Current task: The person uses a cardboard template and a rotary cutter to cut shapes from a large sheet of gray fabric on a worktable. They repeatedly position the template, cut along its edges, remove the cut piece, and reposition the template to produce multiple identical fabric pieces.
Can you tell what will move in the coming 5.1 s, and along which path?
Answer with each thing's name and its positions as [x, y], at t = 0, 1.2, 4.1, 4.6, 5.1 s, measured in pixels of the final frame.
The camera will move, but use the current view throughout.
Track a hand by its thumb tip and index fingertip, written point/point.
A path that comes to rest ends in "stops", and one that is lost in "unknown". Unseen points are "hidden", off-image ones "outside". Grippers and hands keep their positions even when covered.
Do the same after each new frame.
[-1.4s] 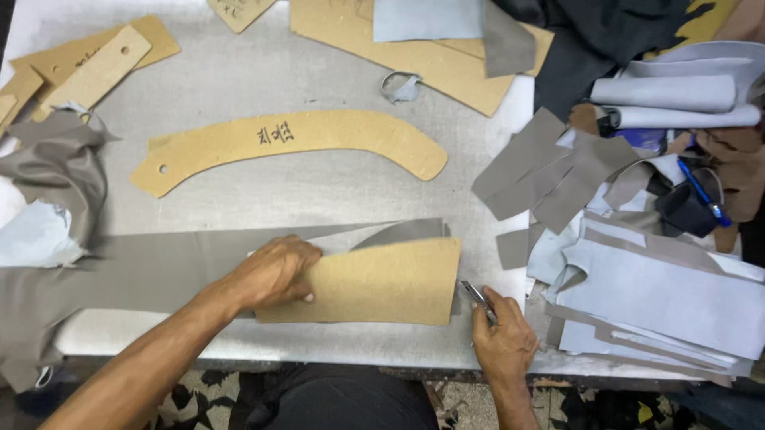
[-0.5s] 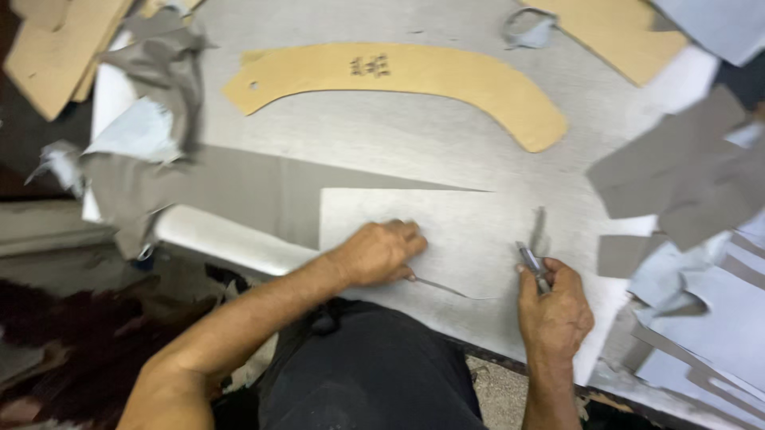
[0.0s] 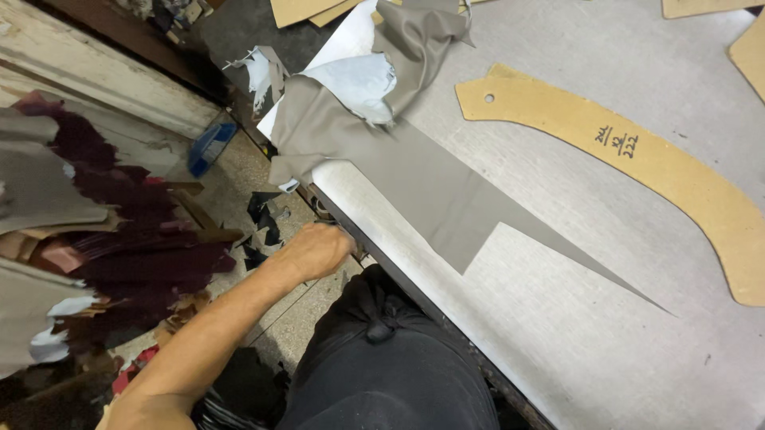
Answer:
large gray fabric sheet: [382, 155] [406, 168] [410, 173] stops
notched cardboard template marked F/S: hidden hidden [392, 81] outside [399, 112]
large angular cardboard template marked USA: [305, 10] [305, 10] [413, 39] outside [344, 6]
left hand: [354, 259]/[347, 259] [404, 86]/[404, 77] [476, 112]/[480, 100] outside [407, 164]/[415, 156]
right hand: [698, 369]/[726, 376] [597, 353]/[604, 368] unknown

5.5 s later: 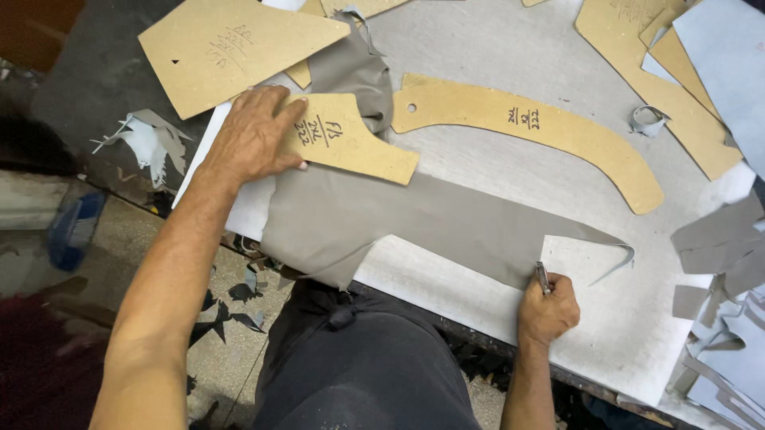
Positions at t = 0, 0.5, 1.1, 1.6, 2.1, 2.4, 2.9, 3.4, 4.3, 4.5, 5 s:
metal cutting knife: [543, 278] [560, 274] [563, 276] [591, 258] outside outside [689, 236] [556, 281] [533, 269] [544, 269] [540, 268]
large gray fabric sheet: [353, 209] [353, 209] [353, 209] [353, 209] [353, 209] [353, 209] [353, 209] [338, 190] [343, 177] [346, 181] [347, 187]
wide tapered cardboard template: [679, 66] [679, 66] [679, 66] [679, 66] [679, 66] [698, 98] outside [464, 231] [454, 226] stops
tapered fabric piece with pale blue back: [729, 66] [729, 66] [729, 66] [729, 66] [729, 66] outside [731, 154] stops
notched cardboard template marked F/S: [335, 139] [302, 102] [211, 89] [293, 169] [216, 116] [226, 117] [239, 111] [237, 124] stops
left hand: [302, 168]/[302, 101] [284, 161]/[233, 101] [238, 161]/[176, 136] [276, 208]/[243, 158] [235, 163]/[183, 126] [236, 165]/[186, 136] [248, 160]/[199, 131] [338, 220]/[336, 191] [363, 215]/[362, 206] stops
right hand: [543, 275]/[546, 281] [543, 266]/[541, 276] [543, 271]/[539, 279] [576, 241]/[580, 243] outside outside outside [538, 276]/[531, 285] [520, 268]/[530, 295] stops

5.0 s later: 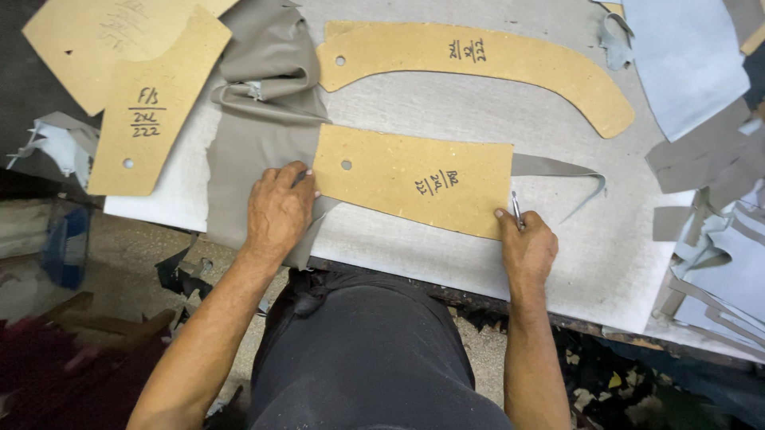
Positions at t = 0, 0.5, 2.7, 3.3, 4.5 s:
metal cutting knife: [516, 210] [504, 252] hidden [661, 258] [497, 263]
wide tapered cardboard template: [416, 179] [413, 179] [555, 56] stops
long narrow cardboard strip template: hidden hidden hidden [574, 147] [406, 210]
left hand: [315, 189]/[311, 176] [309, 192]/[314, 165] [335, 250]/[350, 219] [309, 213]/[308, 191] [313, 214]/[307, 192]
right hand: [500, 213]/[514, 237] [496, 245]/[506, 232] unknown

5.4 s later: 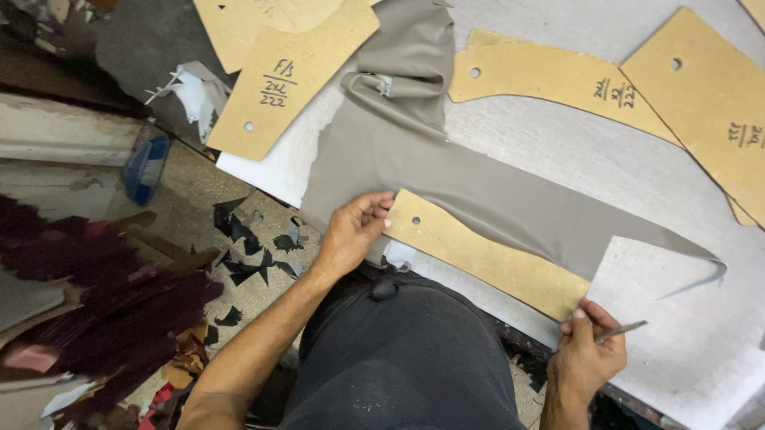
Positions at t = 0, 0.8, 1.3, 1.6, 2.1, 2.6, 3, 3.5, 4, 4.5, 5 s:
metal cutting knife: [619, 331] [717, 370] [606, 327] [536, 309] [546, 306] [551, 300] [612, 269] [607, 221] [472, 150] [543, 180] [556, 203]
notched cardboard template marked F/S: [287, 78] [292, 60] [504, 213] [498, 210] [514, 217] [514, 213] stops
long narrow cardboard strip template: [488, 258] outside stops
left hand: [388, 221]/[392, 196] [297, 127]/[254, 67] [447, 242]/[490, 196] [425, 212]/[426, 166] [426, 211]/[438, 168] [417, 204]/[439, 157] [472, 268]/[489, 222] [503, 266]/[512, 212] [507, 242]/[498, 190] [506, 243]/[507, 192] [532, 254]/[532, 190]
right hand: [581, 311]/[590, 304] [700, 341]/[711, 337] [595, 314]/[601, 309] [540, 307]/[553, 295] [551, 297]/[559, 289] [552, 293]/[560, 286] [607, 289]/[619, 259] [598, 242]/[607, 223] [503, 182]/[493, 156] [563, 201]/[545, 175] [558, 229]/[563, 207]

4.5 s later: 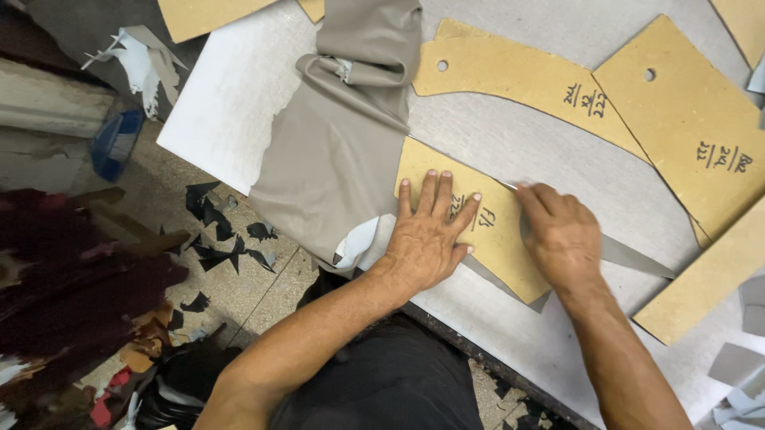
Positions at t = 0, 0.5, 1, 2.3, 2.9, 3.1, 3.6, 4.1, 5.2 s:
metal cutting knife: [512, 186] [525, 212] [532, 249] [502, 344] [408, 190] [409, 190] [418, 223] [541, 332] [658, 336]
long narrow cardboard strip template: [708, 272] [708, 272] [708, 272] [708, 272] [708, 272] [708, 272] [708, 272] [708, 272] outside
left hand: [471, 249]/[475, 196] [496, 262]/[501, 196] [495, 260]/[495, 194] [497, 300]/[530, 286] [491, 197]/[472, 179] [480, 194]/[480, 192] [452, 202]/[504, 204] [432, 182]/[479, 193] [656, 160]/[653, 145]
right hand: [531, 210]/[514, 181] [525, 239]/[532, 216] [559, 272]/[541, 255] [488, 359]/[506, 344] [406, 187]/[417, 166] [409, 199]/[417, 180] [439, 259]/[431, 226] [550, 347]/[544, 324] [631, 316]/[654, 323]

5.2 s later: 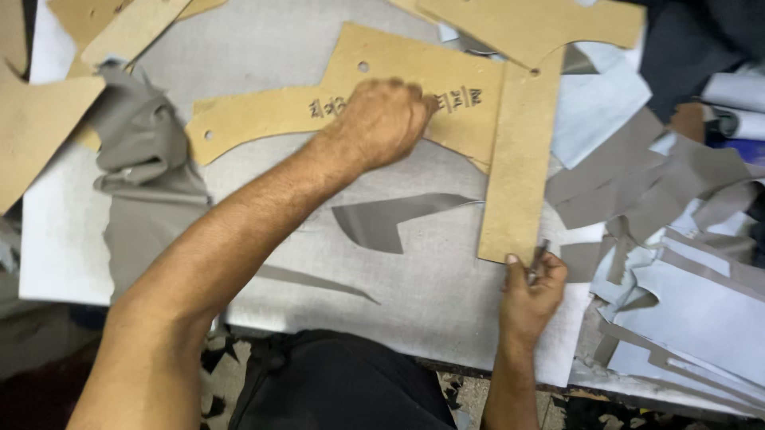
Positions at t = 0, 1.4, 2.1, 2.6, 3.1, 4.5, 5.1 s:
metal cutting knife: [539, 259] [551, 234] [356, 216] [366, 223] [441, 252] [628, 182] [353, 266]
long narrow cardboard strip template: [521, 155] [454, 102] [454, 102] [454, 102] [454, 102] [454, 102] hidden
pointed gray fabric offcut: [385, 220] [389, 234] [349, 238] [355, 241] [362, 243] [115, 303] outside
left hand: [420, 125]/[414, 113] [360, 218]/[349, 216] [355, 229]/[346, 205] [345, 230]/[338, 209] [337, 231]/[330, 209] [92, 315]/[82, 317] outside
right hand: [510, 253]/[533, 249] [528, 253]/[547, 249] [385, 234]/[369, 214] [401, 247]/[382, 222] [476, 274]/[459, 255] [619, 184]/[635, 184] [345, 272]/[362, 265]

